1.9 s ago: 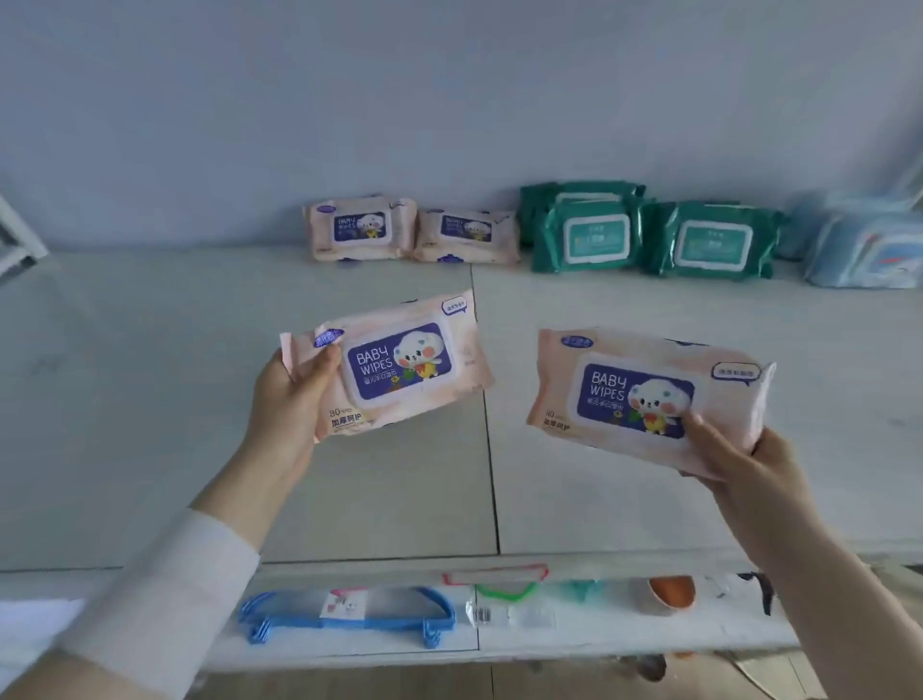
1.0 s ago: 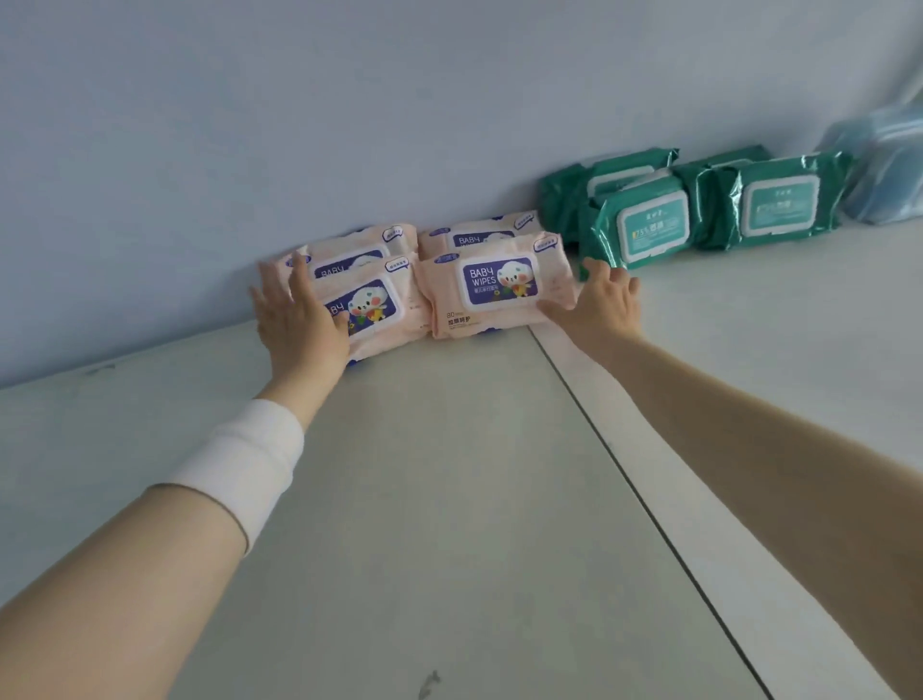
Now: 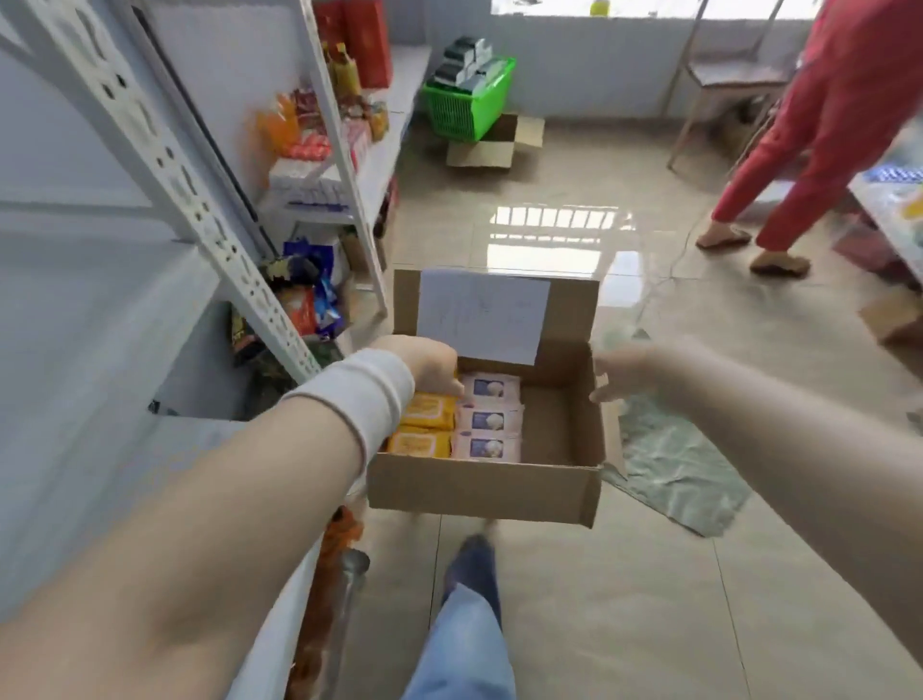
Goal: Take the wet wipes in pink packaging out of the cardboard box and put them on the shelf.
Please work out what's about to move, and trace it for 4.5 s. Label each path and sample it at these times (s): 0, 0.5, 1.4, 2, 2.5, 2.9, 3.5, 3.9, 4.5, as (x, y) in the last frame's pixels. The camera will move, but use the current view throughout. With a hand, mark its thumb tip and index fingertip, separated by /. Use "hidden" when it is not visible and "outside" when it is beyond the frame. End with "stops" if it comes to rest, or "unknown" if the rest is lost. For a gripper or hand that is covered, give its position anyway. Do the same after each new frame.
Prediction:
pink baby wipes pack: (489, 420) (489, 420) (490, 425) (499, 352) (352, 370) hidden hidden hidden hidden
pink baby wipes pack: (486, 449) (486, 449) (485, 442) (567, 397) (500, 365) outside hidden hidden hidden
left hand: (465, 387)/(444, 371) (495, 413)/(484, 403) (474, 424)/(475, 412) (491, 361)/(477, 346) (291, 396)/(286, 383) unknown
right hand: (587, 394)/(609, 377) (550, 433)/(558, 424) (489, 447)/(494, 445) (571, 410)/(580, 404) (521, 371)/(512, 357) (135, 623)/(152, 580) unknown

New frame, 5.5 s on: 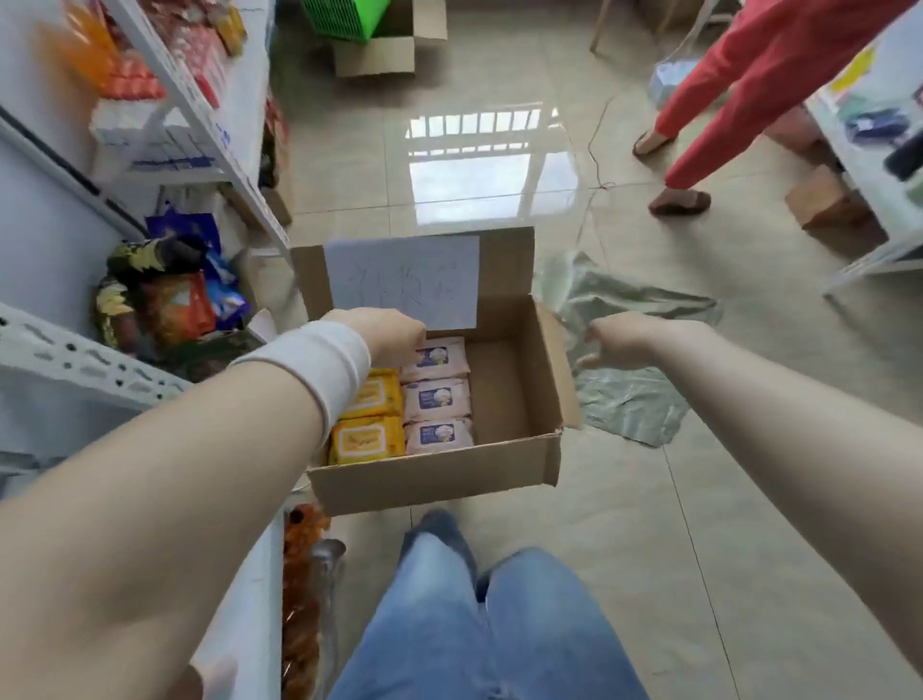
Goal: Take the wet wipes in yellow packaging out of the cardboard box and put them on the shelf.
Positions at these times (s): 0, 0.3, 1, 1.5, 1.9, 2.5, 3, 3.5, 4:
yellow wipes pack: (365, 333) (365, 333) (355, 363) (370, 361) (352, 389) outside hidden hidden hidden
yellow wipes pack: (375, 393) (375, 393) (369, 367) (366, 375) (420, 387) outside hidden hidden hidden
left hand: (416, 352)/(412, 347) (446, 369)/(437, 359) (353, 354)/(320, 350) (377, 355)/(339, 360) (350, 381)/(333, 386) outside unknown
right hand: (570, 362)/(592, 348) (529, 376)/(540, 363) (380, 388)/(391, 390) (362, 398)/(373, 401) (431, 402)/(440, 400) (374, 605)/(354, 572) unknown

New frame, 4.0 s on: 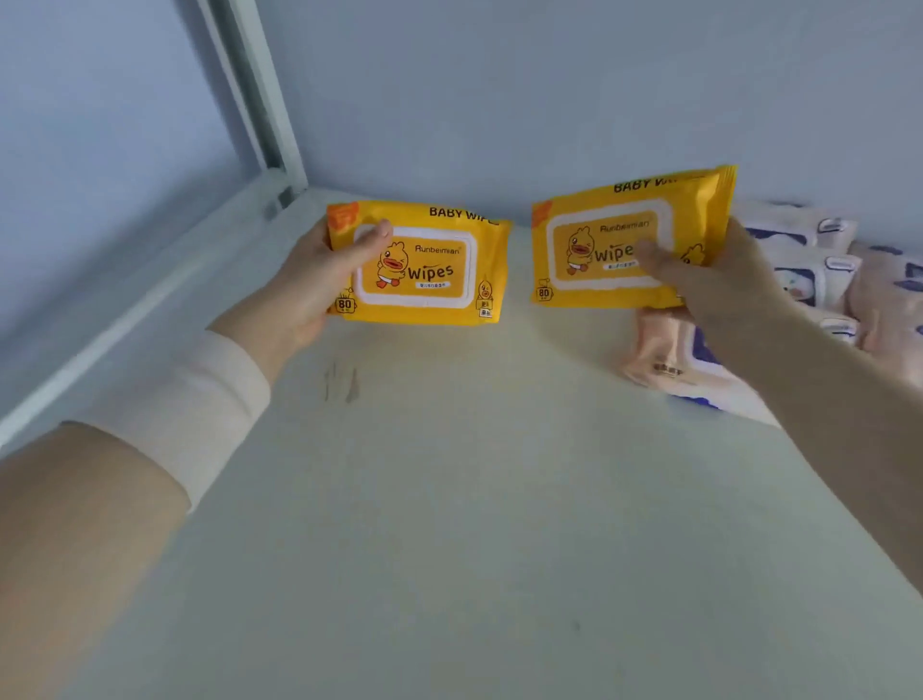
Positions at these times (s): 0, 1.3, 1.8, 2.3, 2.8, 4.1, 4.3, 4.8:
yellow wipes pack: (418, 266) (453, 186) stops
yellow wipes pack: (623, 242) (577, 192) stops
left hand: (395, 226)/(397, 222) (841, 432)/(781, 391) unknown
right hand: (631, 239)/(649, 212) outside unknown

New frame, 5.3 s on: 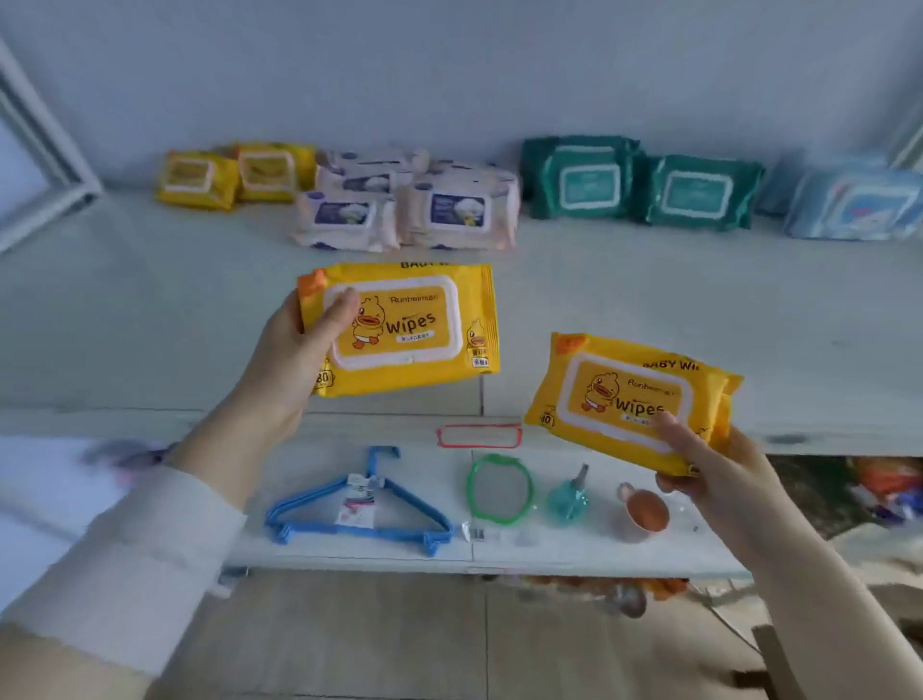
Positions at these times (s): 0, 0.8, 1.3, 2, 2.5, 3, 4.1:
yellow wipes pack: (401, 326) (134, 234) (190, 202) (171, 182) stops
yellow wipes pack: (632, 403) (259, 213) (268, 189) hidden hidden hidden hidden
left hand: (352, 291)/(361, 285) (95, 211)/(102, 209) (172, 183)/(170, 189) (436, 263)/(435, 249) outside outside outside/(869, 660)
right hand: (667, 421)/(647, 412) (267, 218)/(280, 206) (275, 197)/(320, 165) (485, 290)/(526, 257) outside outside (849, 678)/(836, 693)

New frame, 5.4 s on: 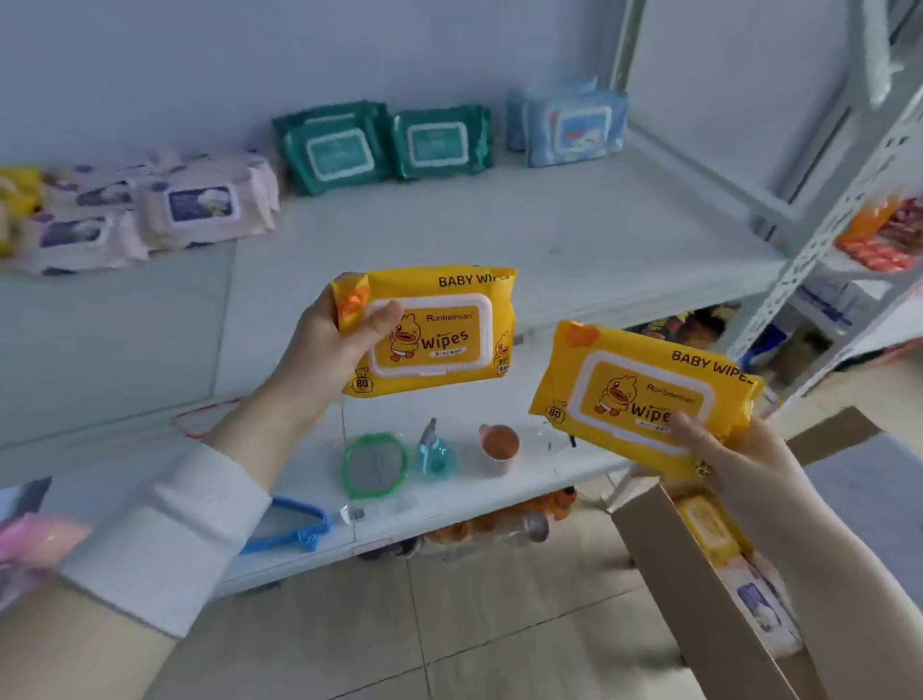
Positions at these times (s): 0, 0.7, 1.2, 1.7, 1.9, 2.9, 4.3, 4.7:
yellow wipes pack: (428, 331) outside outside outside outside stops
yellow wipes pack: (645, 400) (79, 290) outside outside hidden hidden hidden hidden
yellow wipes pack: (710, 525) (710, 525) (710, 525) (710, 525) (710, 525) (710, 525) (746, 520) (757, 498)
yellow wipes pack: hidden hidden hidden hidden hidden (783, 493) (713, 532) (785, 558)
left hand: (400, 305)/(394, 293) outside outside outside (19, 253)/(37, 230) (763, 521)/(746, 502) (764, 521)/(741, 496) (772, 490)/(754, 479)
right hand: (678, 415)/(665, 395) (72, 280)/(75, 265) outside/(22, 220) outside/(21, 195) (59, 252)/(94, 204) (920, 682)/outside (714, 521)/(705, 543) (776, 560)/(784, 572)

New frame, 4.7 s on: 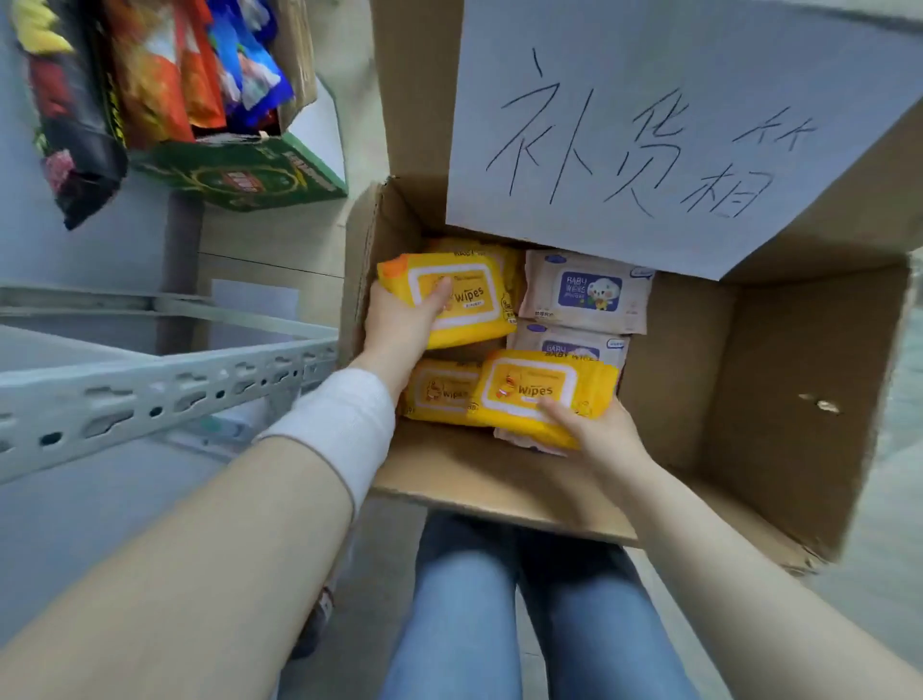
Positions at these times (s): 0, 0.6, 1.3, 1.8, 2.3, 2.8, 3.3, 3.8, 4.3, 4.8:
yellow wipes pack: (483, 251) (483, 251) (483, 251) (483, 251) (483, 251) (483, 251) (483, 251) (483, 251) (483, 251) (476, 276)

